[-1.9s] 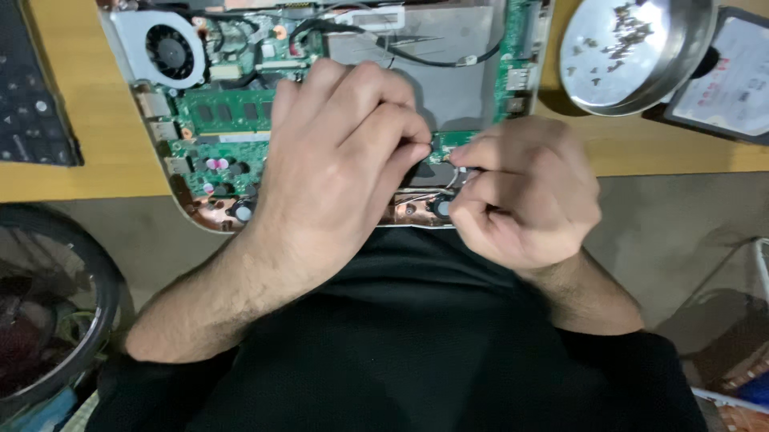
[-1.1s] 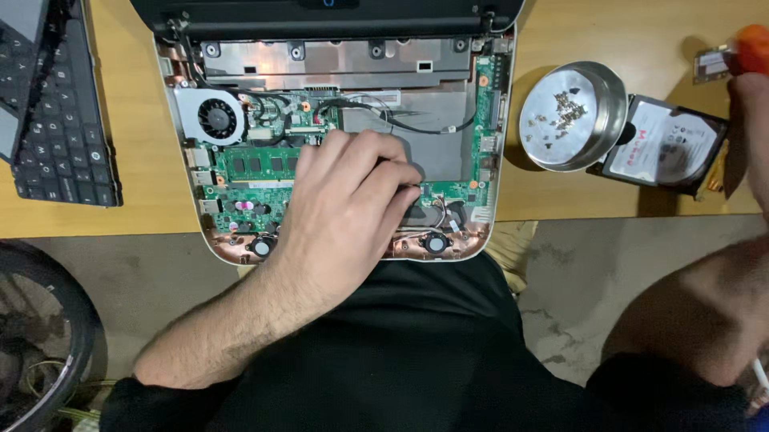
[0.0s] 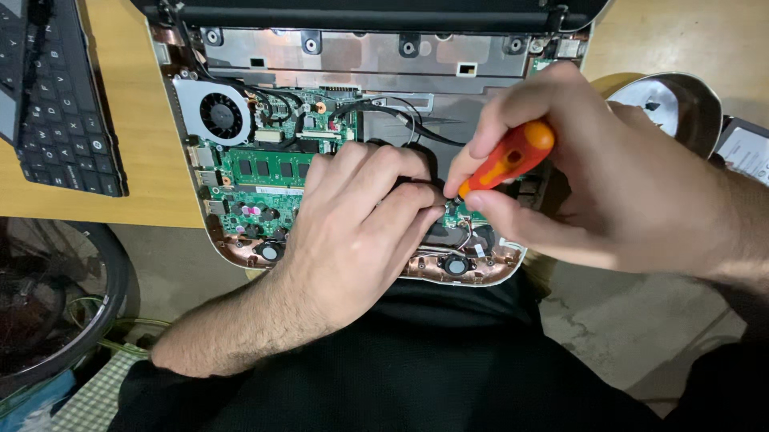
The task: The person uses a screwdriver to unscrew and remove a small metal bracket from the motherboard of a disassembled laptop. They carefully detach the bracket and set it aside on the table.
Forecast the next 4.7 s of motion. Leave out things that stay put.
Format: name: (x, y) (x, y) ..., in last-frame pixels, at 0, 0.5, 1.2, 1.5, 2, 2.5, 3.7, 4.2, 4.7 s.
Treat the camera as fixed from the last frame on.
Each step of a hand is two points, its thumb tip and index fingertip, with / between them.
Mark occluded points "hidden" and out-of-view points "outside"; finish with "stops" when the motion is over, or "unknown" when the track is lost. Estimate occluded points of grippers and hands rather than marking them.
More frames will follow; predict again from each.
red and orange screwdriver: (499, 164) (500, 176) (507, 169) (508, 170) (507, 174) (508, 173) (508, 173) (511, 173) (508, 181)
right hand: (483, 203)/(484, 138) (491, 206)/(490, 150) (470, 202)/(475, 187) (458, 201)/(458, 194) (460, 209)/(460, 198) (459, 209)/(477, 201) (455, 204)/(480, 197) (456, 211)/(496, 193) (457, 212)/(472, 208)

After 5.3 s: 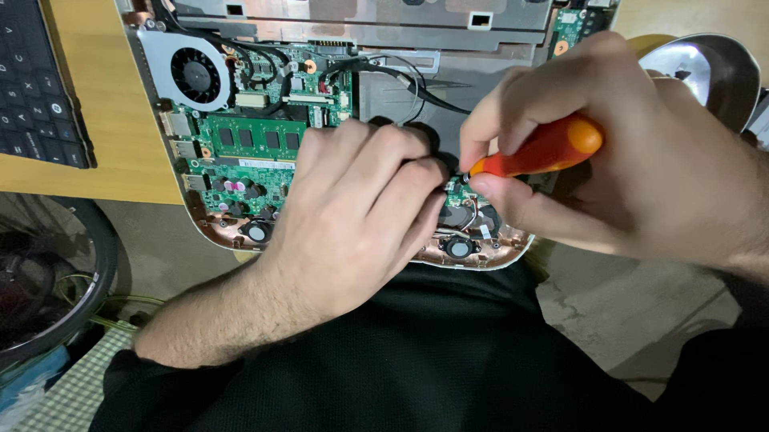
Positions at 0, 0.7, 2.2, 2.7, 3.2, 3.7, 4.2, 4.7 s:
left hand: (440, 181)/(431, 172) (430, 187)/(426, 177) (450, 185)/(432, 185) (445, 183)/(425, 190) (426, 177)/(421, 182) (454, 263)/(430, 184) (428, 205)/(430, 182) (424, 187)/(429, 186)
right hand: (471, 188)/(496, 180) (488, 194)/(497, 127) unknown

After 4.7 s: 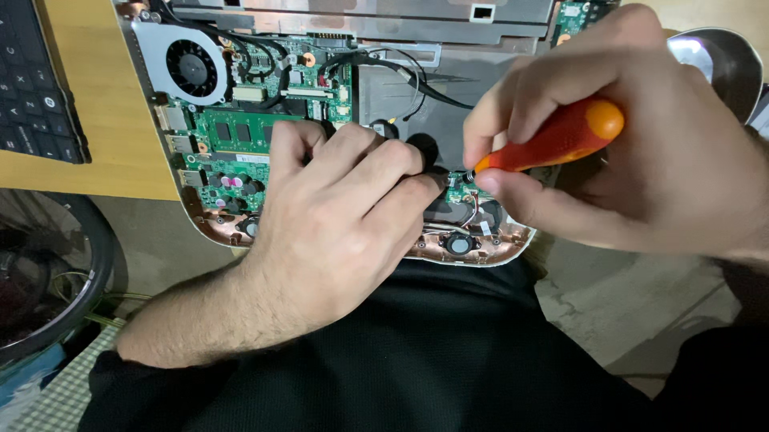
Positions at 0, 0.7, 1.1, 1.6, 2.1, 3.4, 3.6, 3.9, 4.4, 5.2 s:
red and orange screwdriver: (541, 142) (536, 141) (537, 141) (534, 152) (517, 157) (513, 94) (512, 92) (521, 86) (523, 82) (476, 118)
white flat ribbon cable: (440, 180) (427, 181) (433, 179) (428, 178) (385, 192) (369, 190) (363, 188) (371, 179) (367, 174) (389, 186)
left hand: (423, 181)/(428, 180) (385, 172)/(402, 168) (397, 175)/(409, 172) (401, 172)/(410, 171) (352, 198)/(331, 170) (333, 186)/(324, 178) (335, 184)/(321, 177) (311, 201)/(294, 189) (342, 212)/(328, 190) (378, 255)/(342, 199)
right hand: (473, 187)/(523, 161) (467, 185)/(513, 173) (472, 188)/(524, 167) (470, 204)/(502, 183) (489, 191)/(506, 127) (354, 209)/(388, 173) (348, 185)/(395, 183) (357, 178)/(405, 177) (357, 169)/(393, 170) (487, 118)/(482, 79)

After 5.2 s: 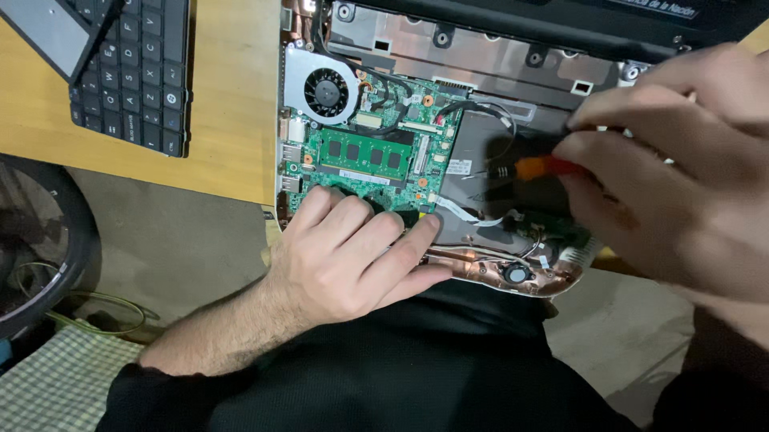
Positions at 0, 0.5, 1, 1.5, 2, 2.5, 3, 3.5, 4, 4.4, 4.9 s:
red and orange screwdriver: (555, 166) (520, 171) (513, 162) (513, 163) (527, 154) (529, 152) (518, 164) (489, 226) (472, 221) (480, 149) (499, 152)
white flat ribbon cable: (469, 216) (469, 216) (469, 216) (469, 216) (469, 216) (469, 216) (469, 216) (456, 206) (452, 201) (464, 210) (464, 210)
left hand: (458, 272)/(433, 219) (466, 287)/(438, 211) (463, 285)/(438, 208) (465, 284)/(435, 208) (464, 284)/(435, 209) (464, 283)/(436, 208) (465, 283)/(436, 209) (462, 288)/(424, 221) (459, 290)/(431, 218) (458, 287)/(428, 220) (461, 284)/(432, 216)
right hand: (563, 167)/(567, 136) (504, 191)/(499, 156) (474, 203)/(491, 133) (470, 204)/(489, 143) (475, 195)/(506, 133) (470, 197)/(503, 135) (474, 203)/(502, 145) (454, 231)/(484, 199) (447, 232)/(469, 193) (491, 179)/(481, 147) (477, 175)/(483, 165)

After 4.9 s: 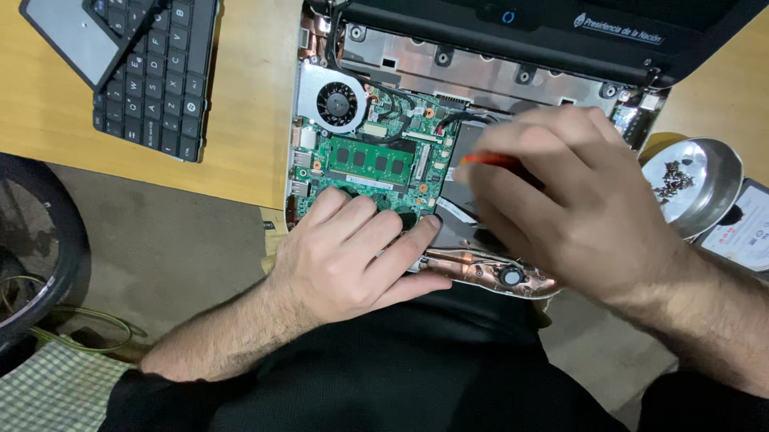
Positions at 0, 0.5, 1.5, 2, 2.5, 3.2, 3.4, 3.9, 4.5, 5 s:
red and orange screwdriver: (490, 161) (474, 174) (474, 174) (471, 174) (471, 175) (492, 174) (488, 172) (519, 172) (503, 178) (503, 189)
white flat ribbon cable: (460, 214) (454, 210) (452, 211) (445, 206) (445, 206) (473, 216) (476, 215) (461, 208) (454, 205) (450, 203)
left hand: (457, 283)/(430, 219) (455, 284)/(426, 221) (456, 283)/(427, 220) (456, 285)/(425, 222) (460, 318)/(435, 213) (462, 317)/(437, 206) (462, 311)/(440, 205) (462, 301)/(436, 207) stops
right hand: (471, 182)/(476, 172) (441, 206)/(465, 197) (438, 218)/(457, 191) (436, 203)/(457, 193) (442, 208)/(463, 196) (512, 182)/(523, 153) (507, 185)/(522, 156) (479, 205)/(503, 137) (471, 207)/(495, 152) (464, 214)/(497, 161)

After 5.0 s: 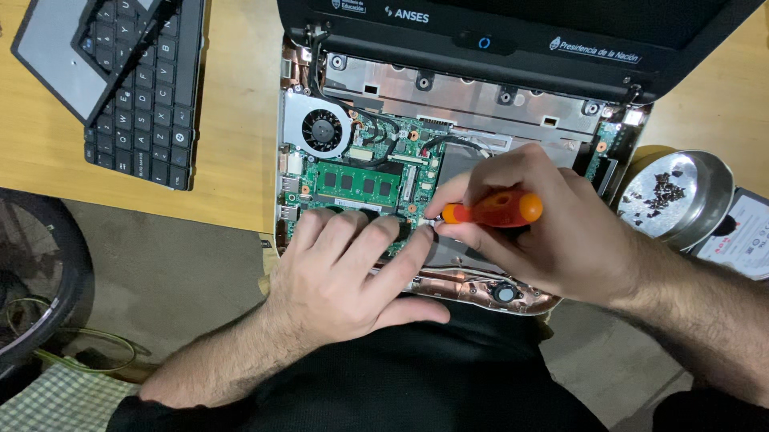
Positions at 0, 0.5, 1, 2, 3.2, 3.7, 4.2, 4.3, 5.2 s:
red and orange screwdriver: (488, 210) (487, 210) (485, 212) (484, 211) (488, 215) (508, 198) (618, 286) (619, 299) (633, 301)
white flat ribbon cable: (436, 226) (436, 233) (434, 229) hidden hidden (478, 238) stops
left hand: (454, 322)/(424, 232) (456, 319)/(422, 234) (452, 308)/(422, 237) (455, 308)/(423, 234) (451, 309)/(422, 233) (449, 317)/(427, 241) (451, 317)/(438, 231) (456, 320)/(437, 234) (479, 320)/(454, 226)
right hand: (452, 235)/(481, 183) (450, 234)/(473, 179) (454, 233)/(478, 191) (454, 233)/(466, 189) (455, 234)/(476, 195) (469, 225)/(479, 183) (564, 299)/(574, 259) (561, 299)/(582, 268) (574, 284)/(598, 272)

